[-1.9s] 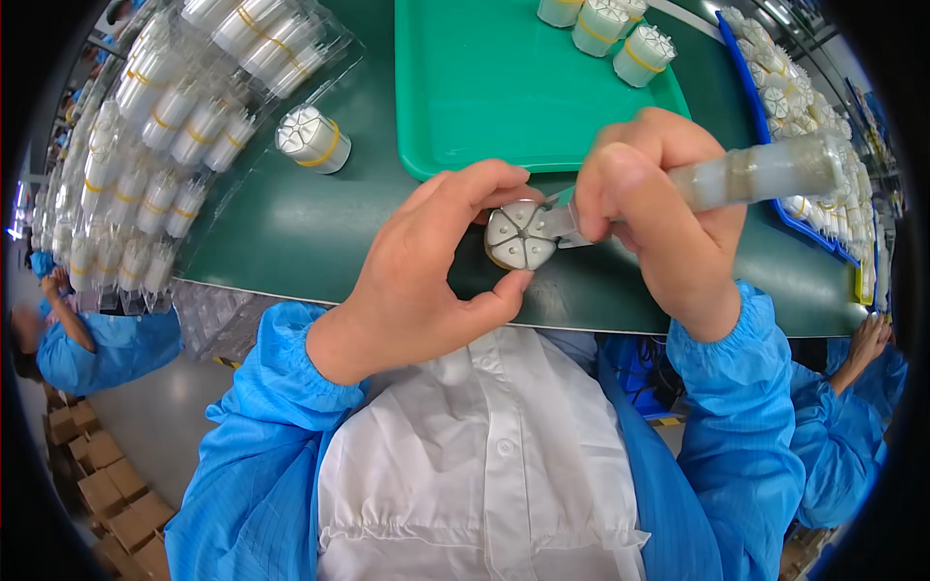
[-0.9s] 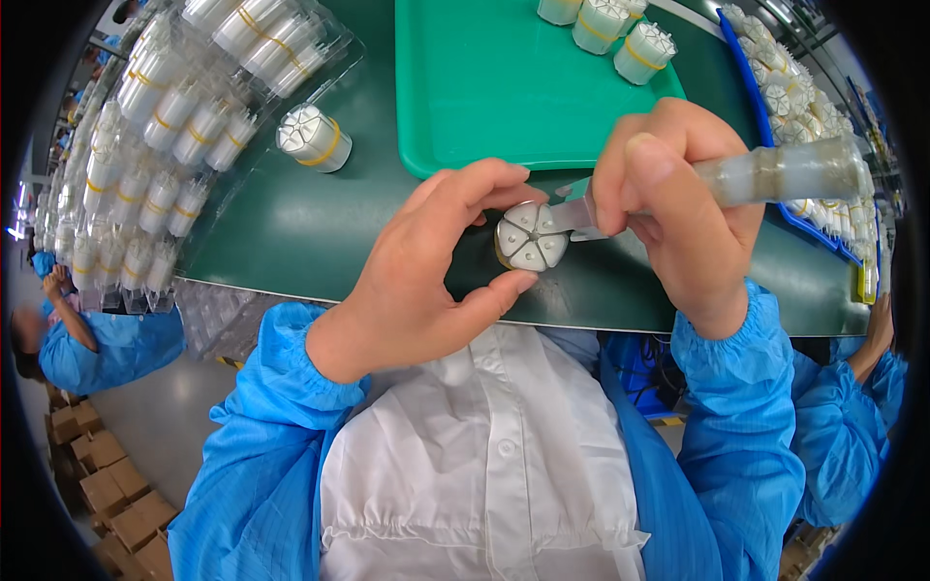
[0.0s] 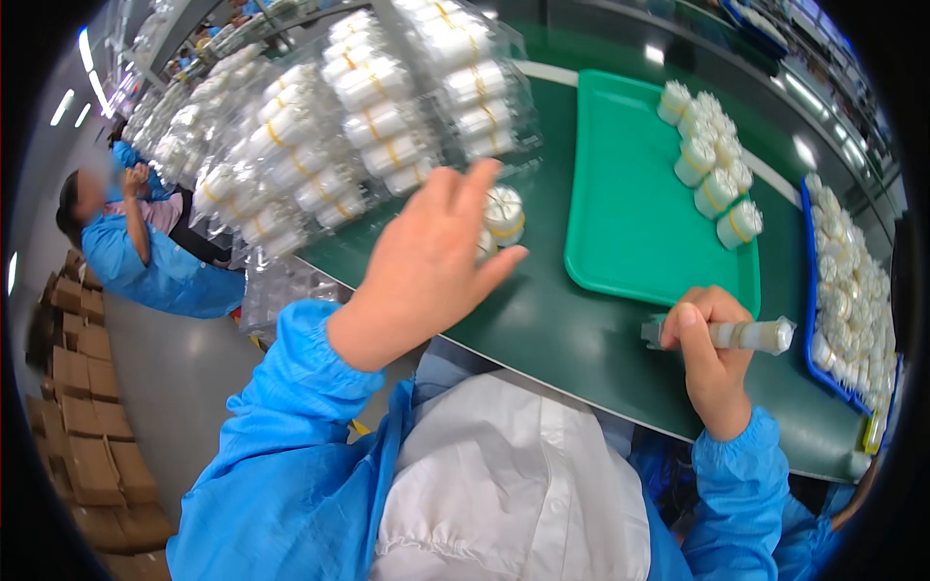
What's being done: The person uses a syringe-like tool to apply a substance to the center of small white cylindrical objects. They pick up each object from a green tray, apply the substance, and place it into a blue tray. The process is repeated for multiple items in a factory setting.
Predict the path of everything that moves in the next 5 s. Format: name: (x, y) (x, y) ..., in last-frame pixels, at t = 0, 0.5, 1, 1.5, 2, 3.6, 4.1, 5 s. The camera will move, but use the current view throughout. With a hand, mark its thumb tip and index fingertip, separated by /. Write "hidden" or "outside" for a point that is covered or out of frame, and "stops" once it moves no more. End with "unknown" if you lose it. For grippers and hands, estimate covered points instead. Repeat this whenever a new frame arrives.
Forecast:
translucent syringe-like applicator: (719, 334) (712, 338) (713, 339) (656, 375) (645, 390) (752, 340) (752, 338) (762, 335)
white cylindrical bundle with yellow band: (480, 243) (350, 91) (278, 69) hidden hidden hidden hidden hidden
white cylindrical bundle with yellow band: (501, 215) (364, 54) (298, 55) hidden hidden hidden hidden hidden
white cylindrical bundle with yellow band: (695, 161) (695, 161) (695, 161) (695, 161) (690, 165) (635, 339) (637, 344) (642, 350)
left hand: (504, 248)/(493, 169) (354, 48)/(340, 12) (312, 29)/(303, 25) (632, 117)/(636, 95) (691, 175)/(695, 136) (622, 365)/(659, 289) (625, 370)/(665, 296) (620, 373)/(662, 295)
right hand: (677, 307)/(683, 336) (675, 310)/(683, 336) (675, 316)/(684, 338) (624, 348)/(651, 362) (627, 346)/(653, 353) (700, 307)/(706, 344) (707, 305)/(712, 346) (737, 307)/(729, 338)

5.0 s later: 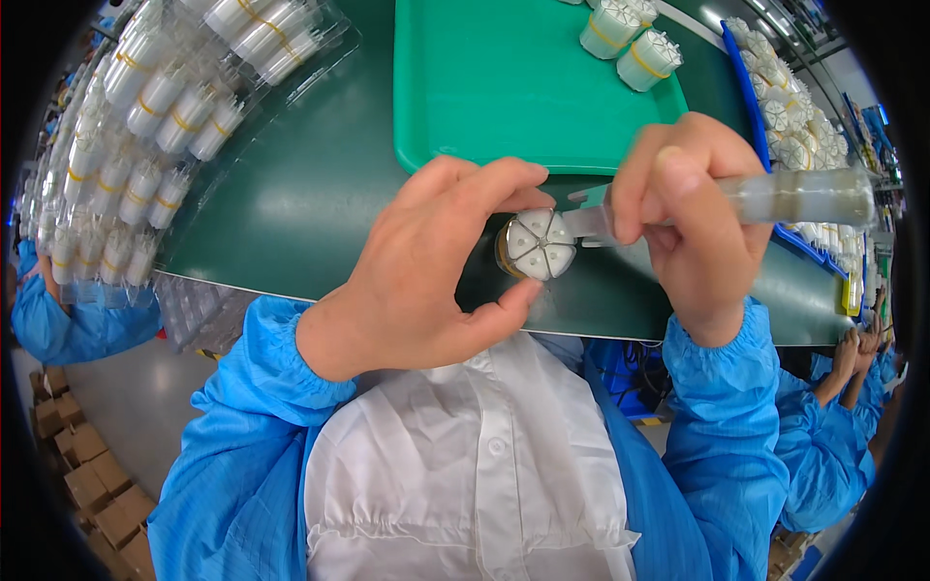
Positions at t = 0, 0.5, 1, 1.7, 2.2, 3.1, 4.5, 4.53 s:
translucent syringe-like applicator: (722, 203) (714, 207) (555, 317) (732, 199) (707, 190) (707, 187) (714, 180) (715, 180)
white cylindrical bundle with yellow band: (536, 245) (417, 171) (312, 91) (307, 105) stops
white cylindrical bundle with yellow band: (609, 29) (609, 29) (609, 29) (539, 62) (511, 224) (519, 227) (530, 229) (531, 228)
left hand: (518, 281)/(539, 164) (424, 201)/(394, 102) (383, 50)/outside (545, 107)/(564, 20) (508, 263)/(515, 155) (509, 254)/(520, 148) (507, 262)/(540, 145) (508, 262)/(541, 145)
right hand: (669, 161)/(665, 211) (630, 165)/(644, 221) (491, 281)/(551, 277) (633, 164)/(643, 211) (628, 133)/(649, 200) (626, 143)/(640, 201) (647, 141)/(648, 192) (648, 143)/(648, 192)

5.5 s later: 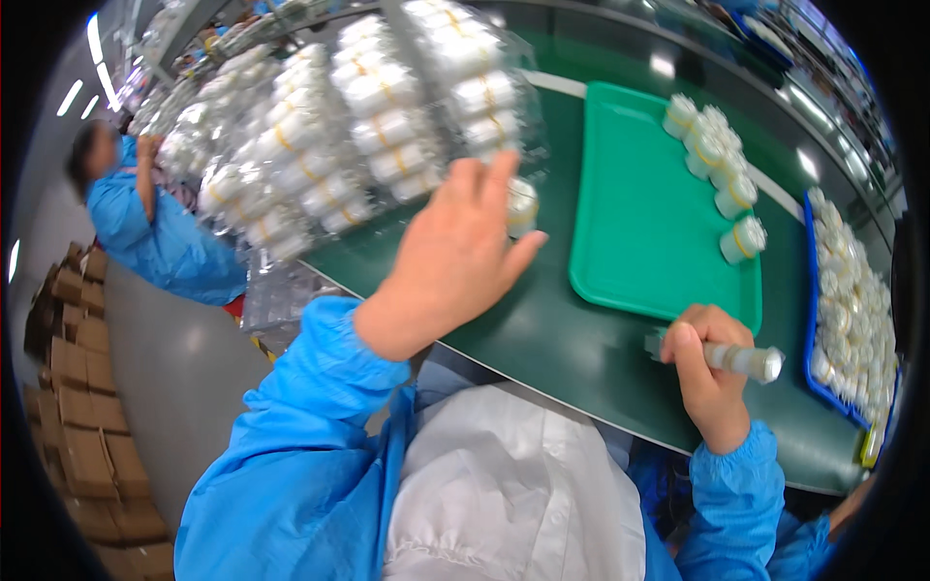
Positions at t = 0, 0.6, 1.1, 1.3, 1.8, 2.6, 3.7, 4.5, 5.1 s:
translucent syringe-like applicator: (716, 354) (712, 358) (710, 341) (711, 348) (638, 368) (587, 357) (675, 335) (734, 362) (733, 358)
white cylindrical bundle with yellow band: (517, 206) (269, 55) hidden hidden hidden hidden hidden hidden hidden
white cylindrical bundle with yellow band: (743, 240) (743, 240) (743, 240) (743, 240) (743, 240) (697, 219) (504, 243) (613, 359) (618, 357)
white cylindrical bundle with yellow band: (735, 198) (735, 198) (735, 198) (735, 198) (735, 198) (719, 200) (562, 188) stops
left hand: (523, 233)/(514, 160) (259, 44)/(251, 45) (273, 75)/(254, 70) (272, 59)/(266, 75) (477, 70)/(497, 46) (715, 201)/(720, 176) (531, 271)/(530, 214) (610, 390)/(631, 327) (614, 376)/(638, 325)
right hand: (671, 325)/(683, 352) (677, 329)/(681, 355) (680, 316)/(685, 344) (677, 324)/(684, 350) (616, 346)/(639, 357) (594, 345)/(617, 344) (627, 323)/(642, 328) (676, 333)/(685, 365) (686, 326)/(692, 358)

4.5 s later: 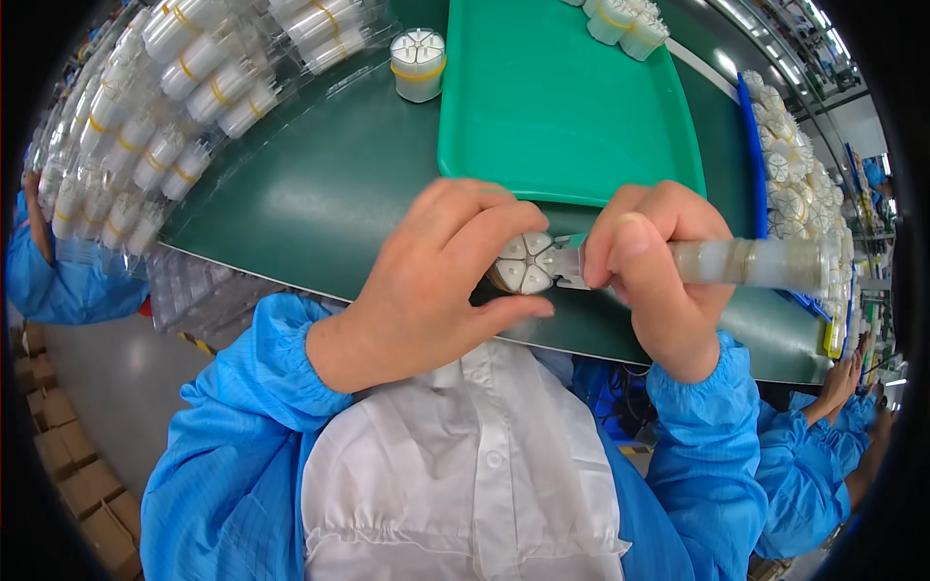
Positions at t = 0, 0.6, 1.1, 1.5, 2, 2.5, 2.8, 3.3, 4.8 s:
translucent syringe-like applicator: (697, 261) (694, 255) (705, 247) (719, 246) (722, 246) (723, 240) (677, 258) (702, 232) (713, 253)
white cylindrical bundle with yellow band: (523, 263) (531, 260) (536, 256) (541, 256) (541, 256) (468, 215) (328, 119) hidden (344, 122)
white cylindrical bundle with yellow band: (417, 65) (417, 65) (417, 65) (417, 65) (417, 65) (417, 65) (417, 65) (435, 49) (537, 262)
left hand: (528, 304)/(537, 221) (528, 286)/(547, 218) (529, 290)/(558, 212) (533, 290)/(557, 196) (523, 291)/(554, 191) (474, 246)/(469, 168) (342, 130)/(330, 66) (429, 68)/(441, 20) (531, 298)/(557, 211)
right hand: (605, 224)/(624, 267) (618, 213)/(633, 256) (632, 204)/(648, 254) (647, 195)/(662, 251) (653, 198)/(664, 250) (657, 200)/(665, 244) (602, 225)/(619, 262) (636, 190)/(644, 230) (642, 211)/(656, 261)

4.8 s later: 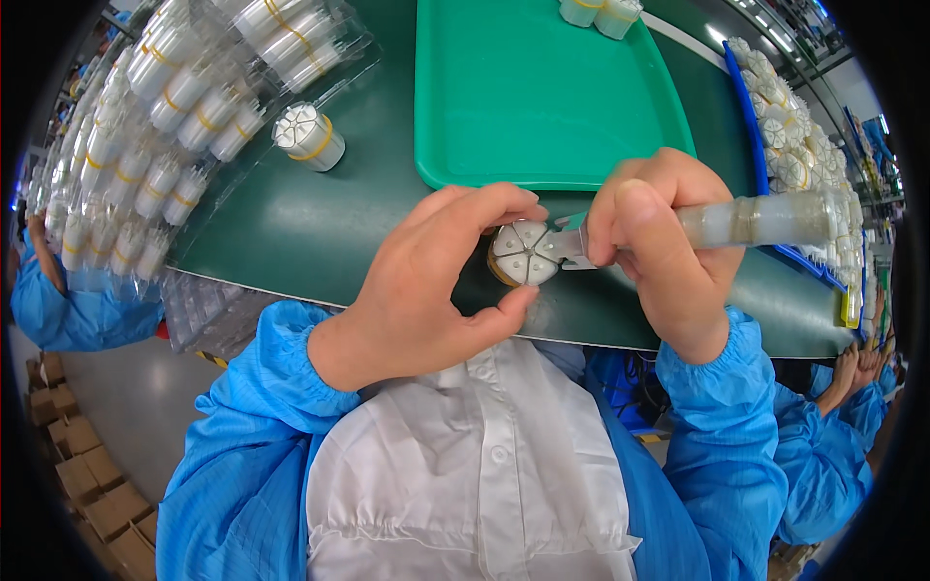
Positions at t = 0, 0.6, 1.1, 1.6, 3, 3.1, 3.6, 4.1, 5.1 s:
translucent syringe-like applicator: (697, 227) (694, 225) (698, 221) (702, 224) (658, 222) (658, 224) (657, 231) (623, 242) (622, 222)
white cylindrical bundle with yellow band: (308, 138) (308, 138) (308, 138) (308, 138) (50, 164) (55, 166) hidden hidden hidden
white cylindrical bundle with yellow band: (523, 254) (527, 254) (529, 252) (531, 253) (62, 184) (65, 191) hidden hidden hidden
clear plastic blister tray: hidden hidden hidden hidden (170, 306) (170, 306) (170, 306) (208, 285) (184, 290)
right hand: (614, 189)/(637, 241) (610, 188)/(635, 243) (615, 182)/(639, 239) (616, 187)/(639, 239) (605, 187)/(614, 225) unknown

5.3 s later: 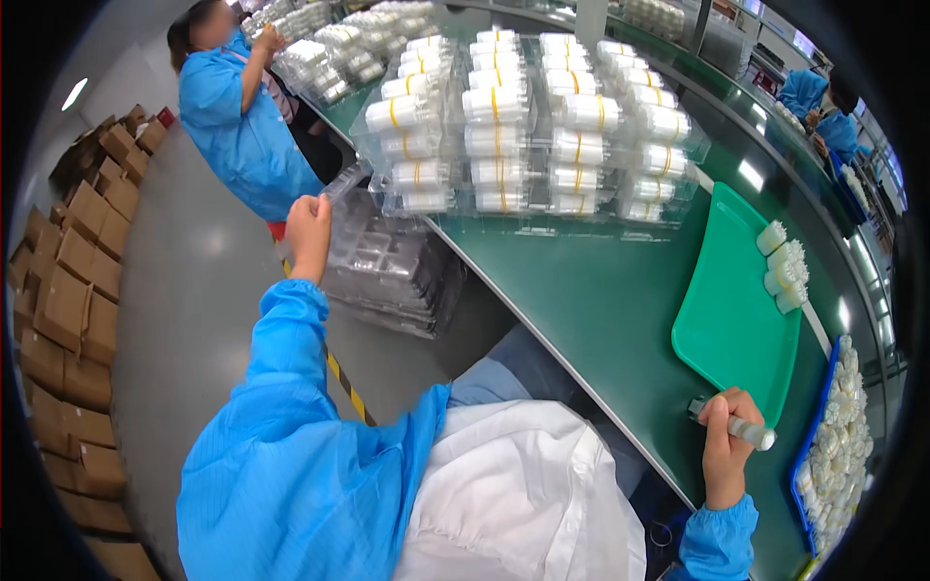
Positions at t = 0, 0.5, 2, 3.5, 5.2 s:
translucent syringe-like applicator: (732, 423) (715, 432) (701, 446) (771, 401) (768, 403)
white cylindrical bundle with yellow band: (772, 237) (772, 237) (772, 237) (657, 371) (665, 381)
clear plastic blister tray: (340, 189) (283, 33) (604, 134) stops
left hand: (324, 197)/(320, 211) (250, 62)/(238, 76) (627, 138)/(635, 116) (653, 393)/(679, 355) (652, 395)/(690, 355)
right hand: (718, 396)/(713, 419) (695, 406)/(700, 424) (683, 414)/(696, 429) (753, 366)/(739, 393) (743, 367)/(732, 398)

